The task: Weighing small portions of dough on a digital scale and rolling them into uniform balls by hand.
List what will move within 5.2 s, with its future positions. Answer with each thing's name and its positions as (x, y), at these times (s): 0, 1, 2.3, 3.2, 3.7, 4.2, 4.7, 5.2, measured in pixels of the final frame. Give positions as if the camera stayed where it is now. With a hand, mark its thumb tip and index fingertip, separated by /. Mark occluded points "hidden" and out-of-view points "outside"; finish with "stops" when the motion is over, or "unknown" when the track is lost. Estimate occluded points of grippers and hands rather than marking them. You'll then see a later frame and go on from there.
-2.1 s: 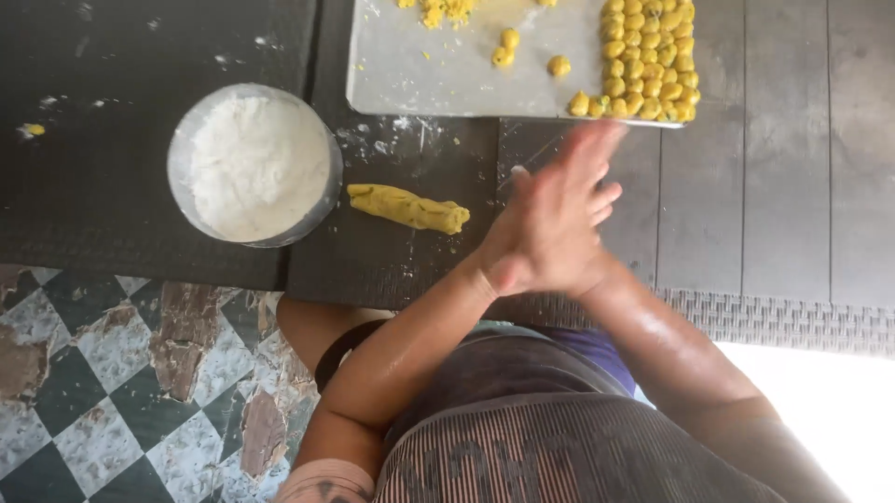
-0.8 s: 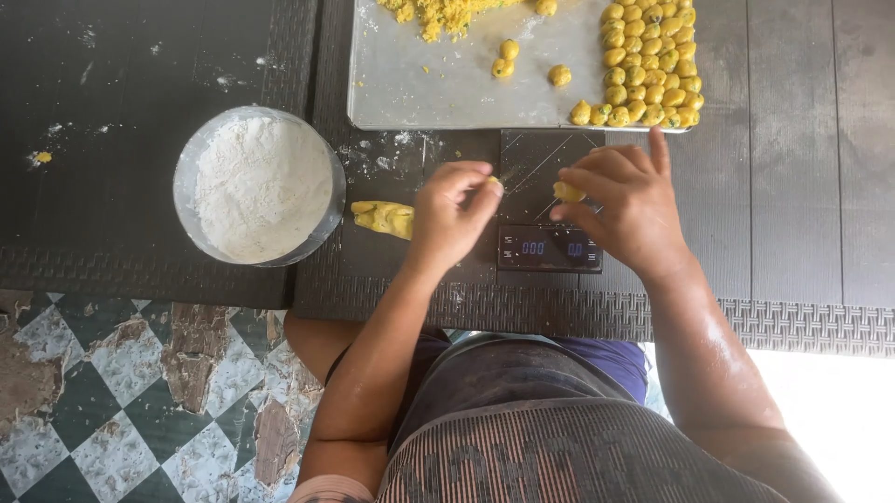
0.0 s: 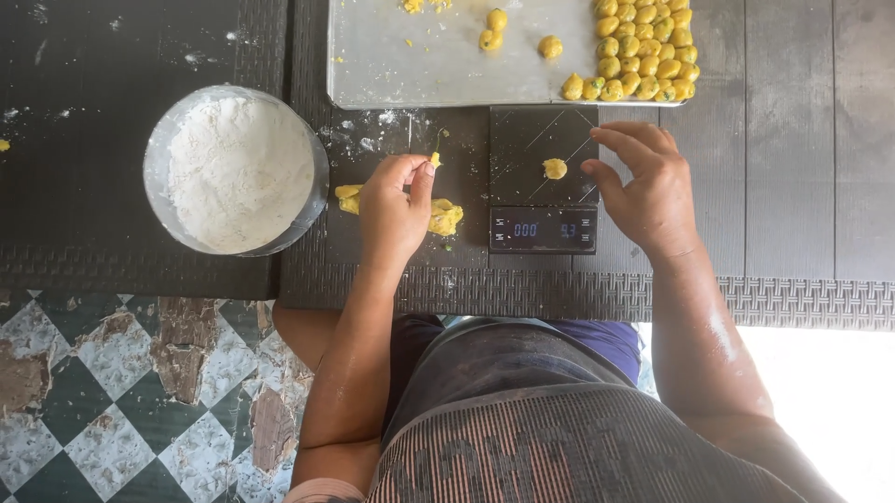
yellow dough log: (431, 214) (431, 214) (404, 216) (398, 212) (368, 204) (380, 207) stops
small yellow dough ball: (555, 169) (479, 222) (507, 39) stops
small yellow dough ball: hidden hidden (538, 148) (543, 154) (492, 160) (542, 174) (545, 168) (496, 195)
left hand: (429, 165)/(428, 163) (396, 168)/(461, 81) (445, 239)/(424, 194) (425, 182)/(426, 182) (463, 182)/(456, 147) (447, 228)/(448, 221) (460, 224)/(459, 220) (500, 208)/(486, 206)
right hand: (585, 159)/(593, 133) (505, 242)/(499, 150) (542, 168)/(535, 139) (542, 164)/(536, 140) (496, 173)/(493, 153) (555, 157)/(562, 112) (543, 178)/(549, 133) (496, 196)/(493, 182)

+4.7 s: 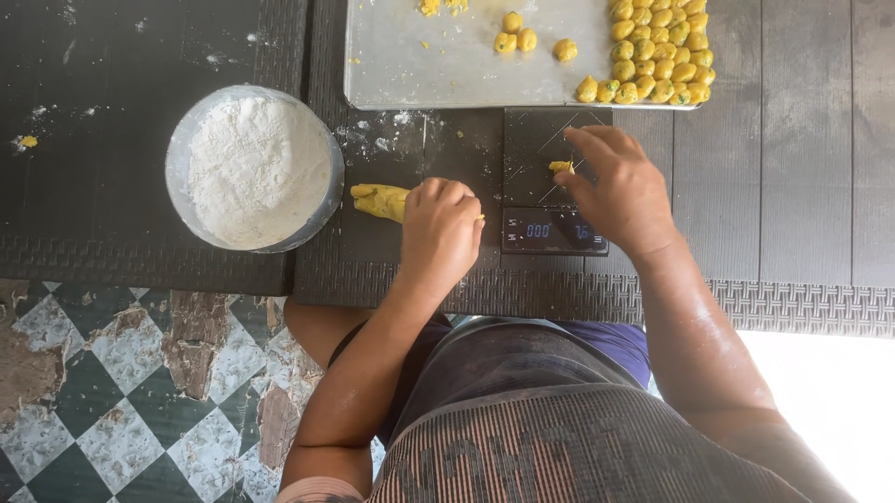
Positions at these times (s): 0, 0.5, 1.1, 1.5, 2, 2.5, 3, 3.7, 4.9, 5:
yellow dough log: (396, 204) (397, 205) (413, 209) (413, 205) (408, 204) (404, 195) stops
small yellow dough ball: (562, 168) (514, 193) (546, 164) (546, 164) (546, 164) (546, 164) (546, 164) (546, 164) hidden hidden
small yellow dough ball: hidden hidden hidden hidden (482, 200) (522, 191) (662, 116) (606, 137) (538, 166) (538, 167)
left hand: (475, 222)/(475, 218) (517, 206)/(504, 203) (447, 239)/(448, 208) (457, 226)/(444, 210) (465, 221)/(449, 208) (522, 206)/(518, 191) (462, 175)/(458, 180) (451, 186)/(450, 170) (534, 165)/(534, 173) (535, 166)/(532, 174)
right hand: (560, 178)/(567, 132) (514, 194)/(510, 180) (593, 143)/(583, 115) (444, 232)/(449, 186) (483, 203)/(475, 190) (524, 191)/(517, 173) (630, 117)/(622, 110) (584, 156)/(591, 120) (524, 191)/(532, 146) (533, 179)/(535, 150)

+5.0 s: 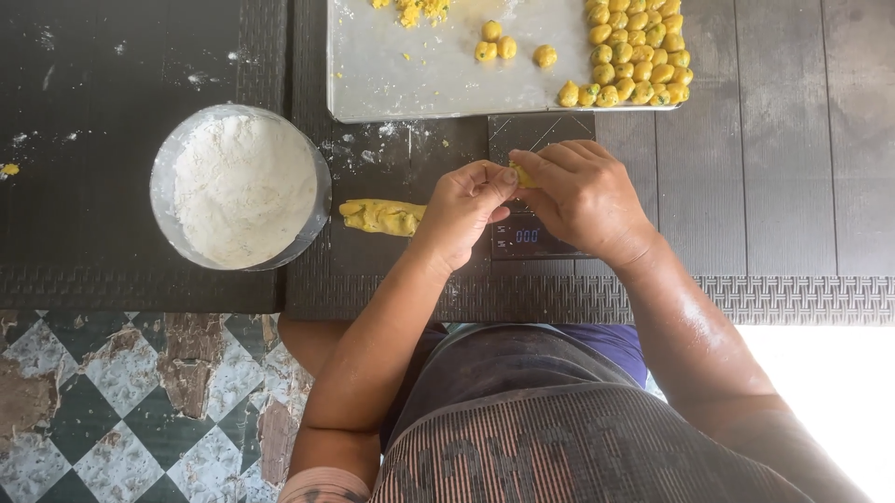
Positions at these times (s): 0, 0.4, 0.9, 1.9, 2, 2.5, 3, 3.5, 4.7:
small yellow dough ball: hidden (538, 149) (543, 149) (543, 149) (543, 149) (539, 152) (501, 157) (536, 68) (536, 68)
small yellow dough ball: (522, 175) (555, 166) (555, 171) hidden hidden hidden hidden (567, 122) (620, 162)
left hand: (518, 174)/(516, 181) (482, 180)/(482, 171) (526, 175)/(526, 177) (494, 168)/(496, 154) (489, 170)/(491, 156) (470, 166)/(465, 158) (494, 156)/(496, 174) (479, 160)/(475, 159) (494, 167)/(497, 155)
right hand: (517, 187)/(517, 158) (534, 177)/(546, 132) (554, 182)/(557, 158) (596, 165)/(577, 173) (614, 152)/(593, 189) (534, 177)/(551, 151) (497, 177)/(500, 143) (541, 162)/(562, 113) (581, 170)/(587, 154)

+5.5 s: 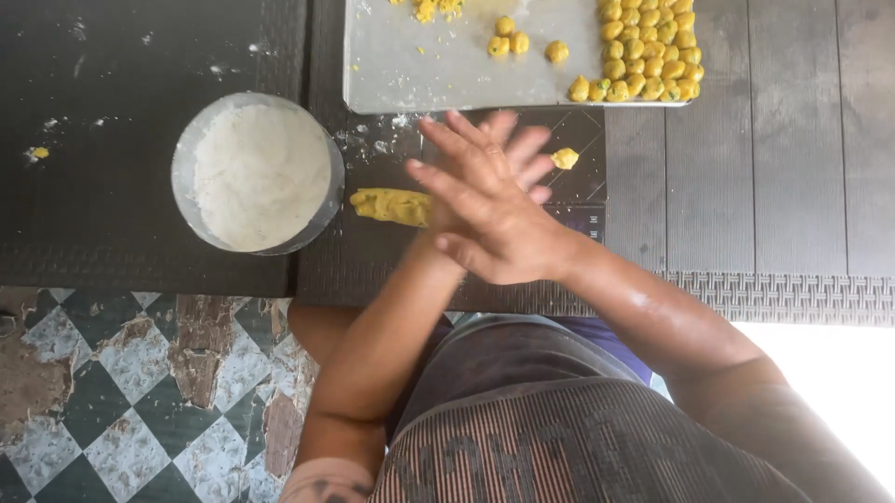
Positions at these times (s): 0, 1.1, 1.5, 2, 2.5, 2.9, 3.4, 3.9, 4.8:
small yellow dough ball: (565, 159) (560, 161) (564, 157) (569, 151) (569, 151) (575, 156) (585, 164) (607, 133) (550, 147)
small yellow dough ball: hidden hidden hidden hidden hidden (527, 153) (554, 180) (550, 173) hidden
left hand: (467, 169)/(484, 111) (513, 119)/(498, 98) (524, 175)/(520, 179) (458, 224)/(448, 211) (481, 222)/(463, 210) (519, 166)/(514, 159) (580, 155)/(569, 159) (565, 193)/(541, 172) (460, 215)/(462, 223)
right hand: (446, 235)/(426, 158) (550, 184)/(561, 149) (519, 188)/(516, 158) (567, 169)/(577, 129) (573, 164)/(580, 125) (561, 163)/(559, 151) (563, 163)/(564, 138) (595, 143)/(604, 122) (532, 149)/(531, 124)

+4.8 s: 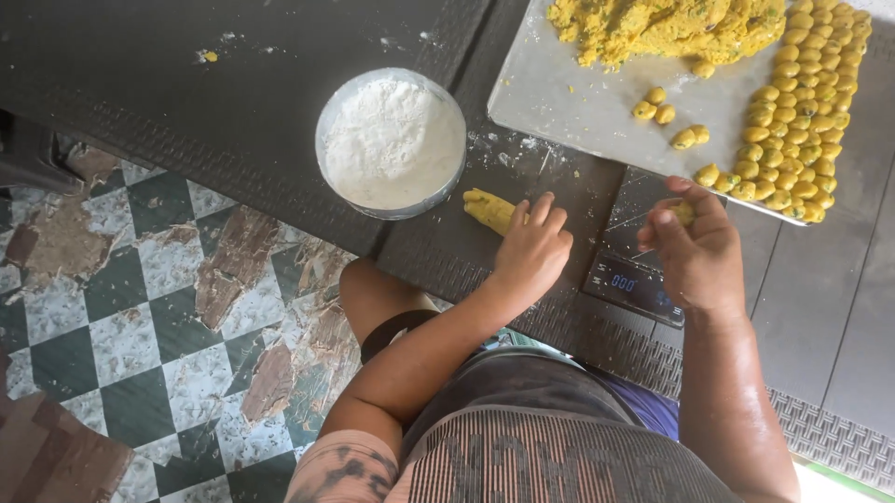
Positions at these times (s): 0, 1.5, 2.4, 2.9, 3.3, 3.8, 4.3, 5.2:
small yellow dough ball: (680, 212) (758, 212) (703, 235) (695, 204) (697, 206) (669, 218) stops
small yellow dough ball: hidden (725, 221) (725, 221) (725, 221) (760, 221) (803, 221) (786, 206) (758, 181)
left hand: (556, 243)/(554, 250) (548, 239)/(551, 246) (693, 229)/(682, 232) (696, 219)/(676, 201) (707, 230)/(666, 208) (651, 212)/(635, 202) (636, 172)/(679, 179) (553, 246)/(553, 223)
right hand: (665, 209)/(669, 186) (729, 214)/(747, 191) (674, 236)/(649, 228) (699, 219)/(725, 184) (701, 224)/(700, 222) (783, 217)/(794, 203) (695, 256)/(691, 230) (695, 201)/(785, 141)

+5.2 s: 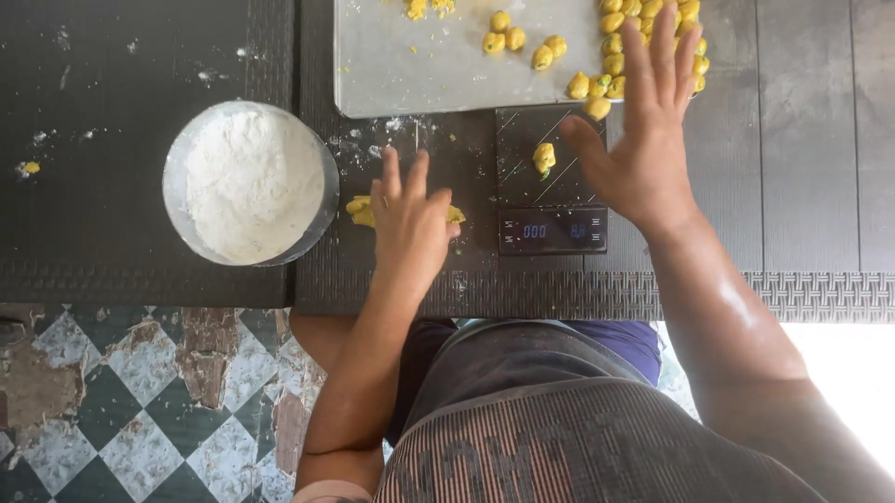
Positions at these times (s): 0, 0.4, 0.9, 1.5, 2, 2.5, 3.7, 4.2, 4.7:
small yellow dough ball: (544, 158) (542, 169) (546, 168) (552, 168) (552, 168) (531, 195) (558, 163) (563, 162) (592, 179)
small yellow dough piece: hidden hidden hidden hidden hidden hidden hidden (496, 190) (563, 193)
left hand: (457, 225)/(447, 203) (472, 223)/(470, 222) (550, 198)/(512, 194) (455, 241)/(452, 201) (462, 226)/(459, 208) (528, 192)/(522, 194) (457, 238)/(454, 239) (484, 201)/(489, 188) (583, 164)/(565, 169)
right hand: (562, 132)/(616, 38) (543, 172)/(537, 156) (534, 184)/(520, 174) (590, 159)/(599, 126) (559, 177)/(569, 136) (519, 210)/(521, 180) (551, 186)/(557, 147) (551, 173)/(552, 143) (571, 179)/(578, 146)

